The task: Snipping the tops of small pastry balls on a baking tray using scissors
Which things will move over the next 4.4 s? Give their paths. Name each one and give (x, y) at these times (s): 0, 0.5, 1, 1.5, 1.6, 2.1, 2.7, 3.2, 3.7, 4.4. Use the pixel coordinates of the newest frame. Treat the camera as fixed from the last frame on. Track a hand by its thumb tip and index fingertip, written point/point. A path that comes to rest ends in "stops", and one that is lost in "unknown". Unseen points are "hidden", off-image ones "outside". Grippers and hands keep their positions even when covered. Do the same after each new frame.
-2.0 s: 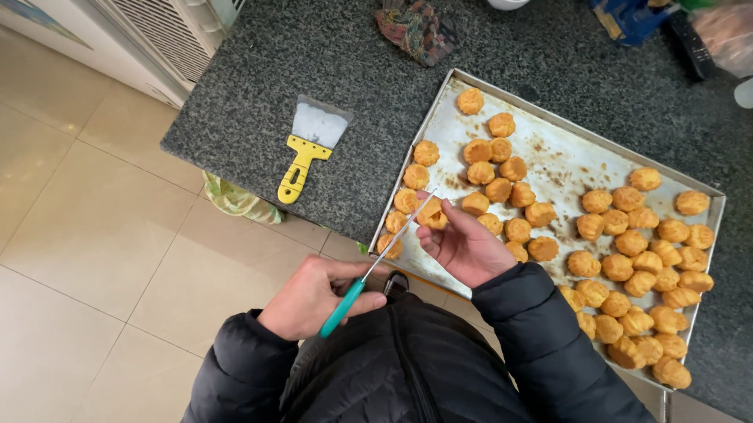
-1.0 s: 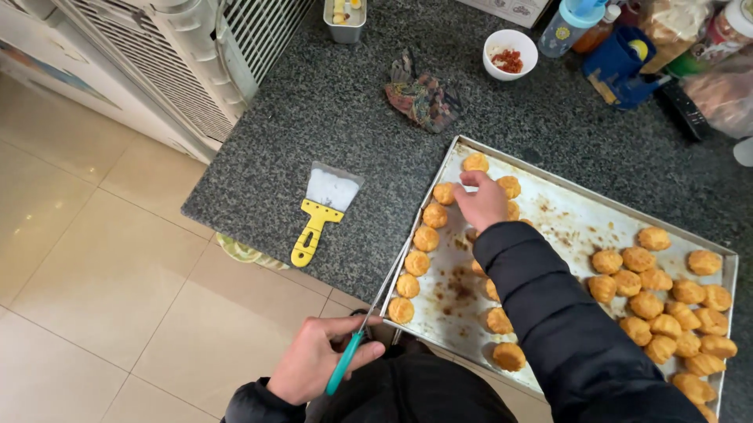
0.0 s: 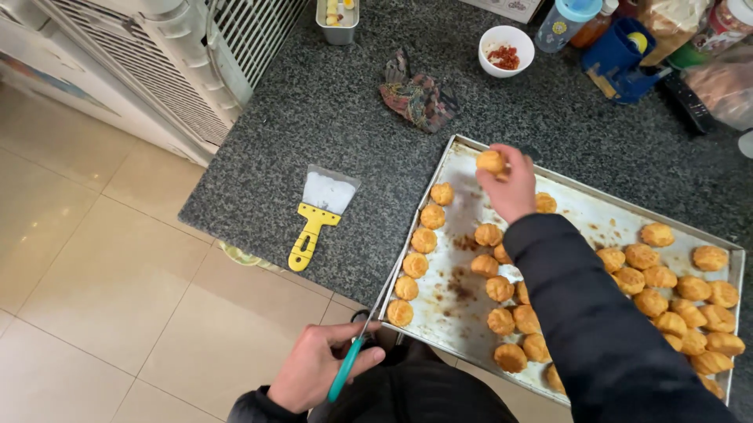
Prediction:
teal-handled scissors: (361, 333) (390, 348) (385, 372) (384, 374) (387, 370) (388, 372) (381, 362) (366, 345) (368, 335) (376, 343)
golden pastry ball: (491, 162) (469, 255) (461, 276) (447, 293) (442, 296) (444, 295) (449, 281) (462, 173) (452, 175) (452, 175)
left hand: (382, 355)/(382, 332) (409, 375)/(412, 346) (402, 400)/(409, 361) (397, 400)/(397, 377) (404, 396)/(397, 368) (401, 401)/(405, 364) (403, 391)/(406, 359) (388, 369)/(390, 343) (390, 356)/(393, 333) (397, 367)/(399, 341)
right hand: (481, 172)/(490, 149) (489, 251)/(462, 238) (482, 264)/(448, 259) (464, 284)/(439, 271) (462, 284)/(432, 276) (461, 277)/(431, 280) (462, 272)/(443, 259) (459, 173)/(468, 162) (472, 167)/(478, 161) (500, 183)/(516, 162)

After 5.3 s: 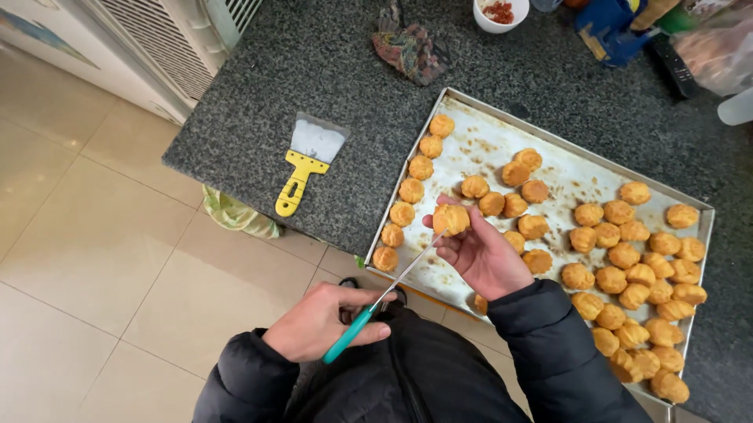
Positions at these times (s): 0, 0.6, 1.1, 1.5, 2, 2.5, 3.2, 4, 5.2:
teal-handled scissors: (373, 308) (372, 311) (371, 308) (378, 306) (375, 303) (361, 278) (340, 267) (372, 284) (366, 308)
golden pastry ball: (451, 220) (451, 222) (446, 226) (436, 235) (433, 231) (450, 189) (452, 100) stops
golden pastry ball: (469, 214) (469, 214) (469, 214) (469, 214) (469, 214) (469, 214) (469, 214) (468, 216) (447, 229)
left hand: (389, 332)/(399, 299) (387, 335)/(395, 302) (384, 331)/(390, 301) (388, 328)/(395, 296) (389, 328)/(393, 301) (380, 301)/(385, 278) (360, 282)/(363, 263) (391, 305)/(392, 281) (379, 333)/(392, 300)
right hand: (473, 210)/(440, 201) (474, 210)/(441, 204) (465, 218)/(441, 207) (453, 224)/(426, 221) (449, 220)/(421, 215) (459, 196)/(446, 178) (458, 101)/(471, 99) (463, 227)/(476, 202) (469, 218)/(438, 211)

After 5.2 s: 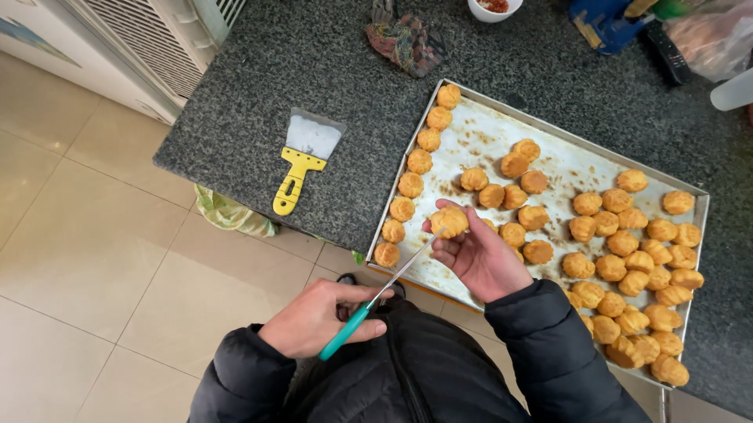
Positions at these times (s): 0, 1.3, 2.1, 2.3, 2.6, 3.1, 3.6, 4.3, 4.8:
teal-handled scissors: (371, 304) (364, 299) (370, 299) (371, 300) (366, 297) (362, 291) (367, 293) (365, 288) (377, 291)
golden pastry ball: (448, 222) (435, 227) (431, 232) (434, 231) (439, 227) (423, 255) (412, 259) stops
golden pastry ball: (473, 179) (473, 179) (473, 179) (473, 179) (473, 179) (473, 179) (473, 179) (477, 166) (452, 215)
left hand: (385, 329)/(396, 295) (375, 323)/(382, 299) (382, 324)/(389, 296) (383, 326)/(391, 295) (386, 323)/(394, 291) (383, 317)/(388, 288) (386, 320)/(391, 291) (386, 310)/(392, 283) (394, 317)/(401, 288)
right hand: (470, 210)/(439, 204) (453, 218)/(431, 206) (447, 221)/(420, 214) (450, 217)/(421, 215) (452, 219)/(427, 208) (413, 265)/(420, 242) (424, 250)/(430, 234) (472, 168)/(479, 153) (469, 209)/(442, 197)

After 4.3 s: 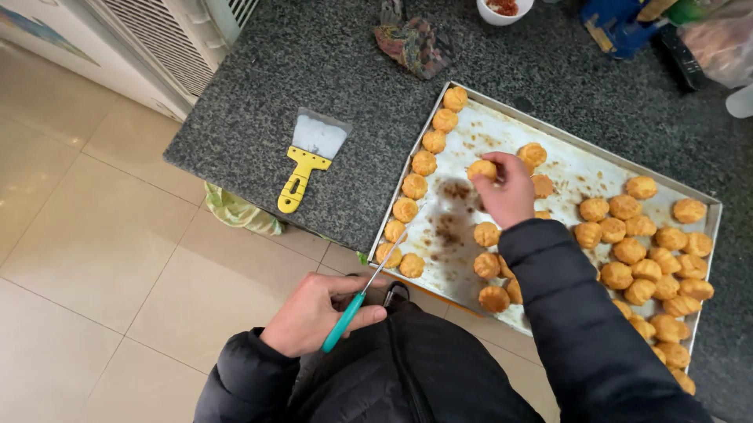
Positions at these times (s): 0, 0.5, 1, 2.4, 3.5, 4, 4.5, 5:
teal-handled scissors: (364, 291) (376, 295) (378, 305) (376, 303) (367, 294) (367, 291) (367, 291) (371, 303)
golden pastry ball: (481, 172) (454, 221) (460, 223) (446, 235) (420, 238) stops
golden pastry ball: (495, 199) (495, 199) (495, 199) (495, 199) (495, 199) (493, 198) (472, 193) (450, 221)
left hand: (384, 314)/(391, 288) (392, 322)/(400, 293) (392, 332)/(403, 297) (390, 330)/(396, 297) (385, 321)/(390, 288) (387, 315)/(394, 287) (385, 315)/(391, 289) (386, 329)/(397, 296)
right hand: (477, 174)/(484, 159) (471, 215)/(445, 203) (481, 209)/(445, 208) (460, 223)/(428, 220) (431, 237)/(435, 225) (482, 207)/(497, 180) (491, 184)/(472, 174) (472, 211)/(440, 204)

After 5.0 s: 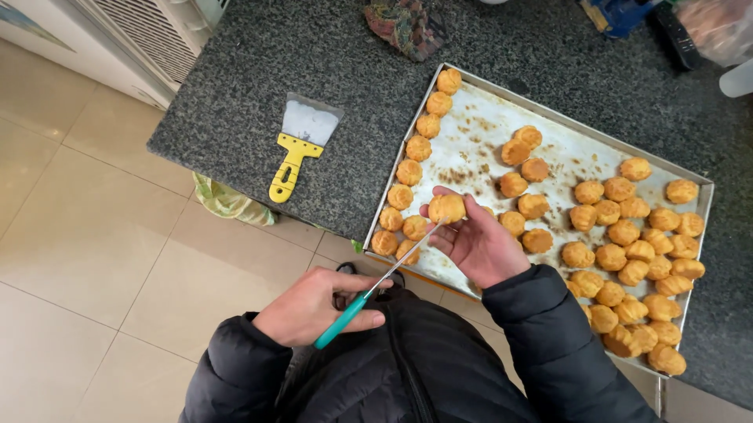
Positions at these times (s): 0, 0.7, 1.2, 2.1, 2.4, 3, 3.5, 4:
teal-handled scissors: (367, 294) (367, 294) (368, 288) (366, 297) (360, 289) (360, 288) (366, 284) (386, 281)
golden pastry ball: (446, 209) (448, 209) (432, 224) (434, 224) (439, 217) (423, 203) stops
golden pastry ball: (482, 219) (482, 219) (482, 219) (482, 219) (482, 219) (483, 218) (484, 218) (506, 196)
left hand: (383, 320)/(393, 286) (383, 318)/(391, 286) (381, 313)/(385, 282) (382, 327)/(389, 293) (380, 315)/(386, 283) (379, 315)/(382, 286) (386, 306)/(387, 280) (408, 304)/(406, 277)
right hand: (468, 198)/(435, 192) (469, 199)/(435, 193) (452, 212)/(425, 202) (447, 212)/(420, 206) (445, 221)/(435, 196) (432, 204)/(444, 187) (472, 228)/(488, 204) (490, 209)/(496, 183)

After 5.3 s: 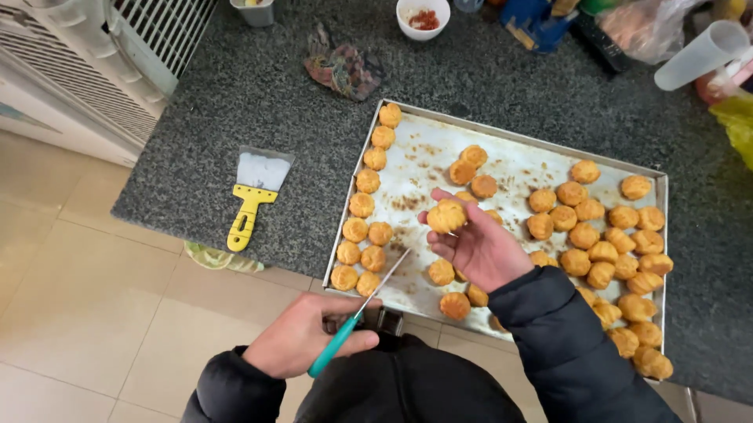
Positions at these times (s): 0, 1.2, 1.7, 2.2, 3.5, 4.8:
teal-handled scissors: (356, 315) (307, 311) (306, 315) (315, 317) (331, 294) (339, 303)
golden pastry ball: (446, 216) (390, 229) (377, 246) (390, 239) (384, 208) (384, 208)
golden pastry ball: (462, 172) (462, 172) (462, 172) (462, 172) (462, 172) (419, 219)
left hand: (376, 341)/(382, 306) (316, 335)/(327, 302) (316, 340)/(332, 310) (330, 345)/(342, 313) (348, 315)/(354, 288) (353, 328)/(364, 294)
right hand: (469, 203)/(435, 196) (406, 218)/(386, 206) (391, 233)/(366, 231) (402, 233)/(384, 224) (410, 204)/(413, 194) (429, 219)/(410, 201)

